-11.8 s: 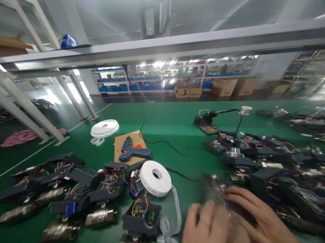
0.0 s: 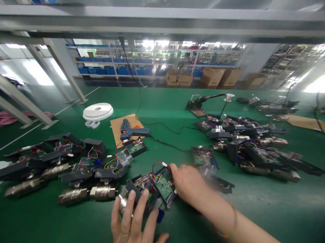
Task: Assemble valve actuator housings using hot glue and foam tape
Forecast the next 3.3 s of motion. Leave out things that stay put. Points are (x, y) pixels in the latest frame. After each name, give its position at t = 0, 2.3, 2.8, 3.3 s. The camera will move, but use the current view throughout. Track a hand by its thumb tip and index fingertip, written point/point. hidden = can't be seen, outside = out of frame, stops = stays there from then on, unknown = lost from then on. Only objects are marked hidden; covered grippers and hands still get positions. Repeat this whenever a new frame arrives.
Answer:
white foam tape roll: (3, 166) outside outside (116, 174)
left hand: (159, 222)/(156, 210) outside outside (124, 194)/(121, 176)

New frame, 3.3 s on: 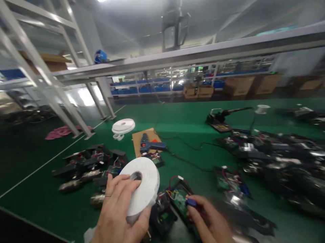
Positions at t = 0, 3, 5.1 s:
white foam tape roll: (138, 184) (76, 204) (76, 204)
black valve actuator assembly: (167, 208) (160, 202) (159, 197)
left hand: (144, 204)/(142, 186) (197, 230)/(197, 214) unknown
right hand: (192, 210)/(189, 203) (187, 187)/(182, 191) (190, 208)/(191, 207)

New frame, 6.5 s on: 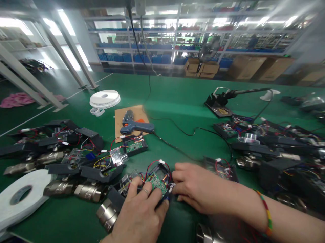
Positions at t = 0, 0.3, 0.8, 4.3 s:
left hand: (168, 202)/(168, 203) (169, 204)/(171, 202) (134, 212)/(142, 189) (85, 162)/(63, 145)
right hand: (176, 200)/(180, 200) (174, 199)/(180, 198) (174, 190)/(176, 188) unknown

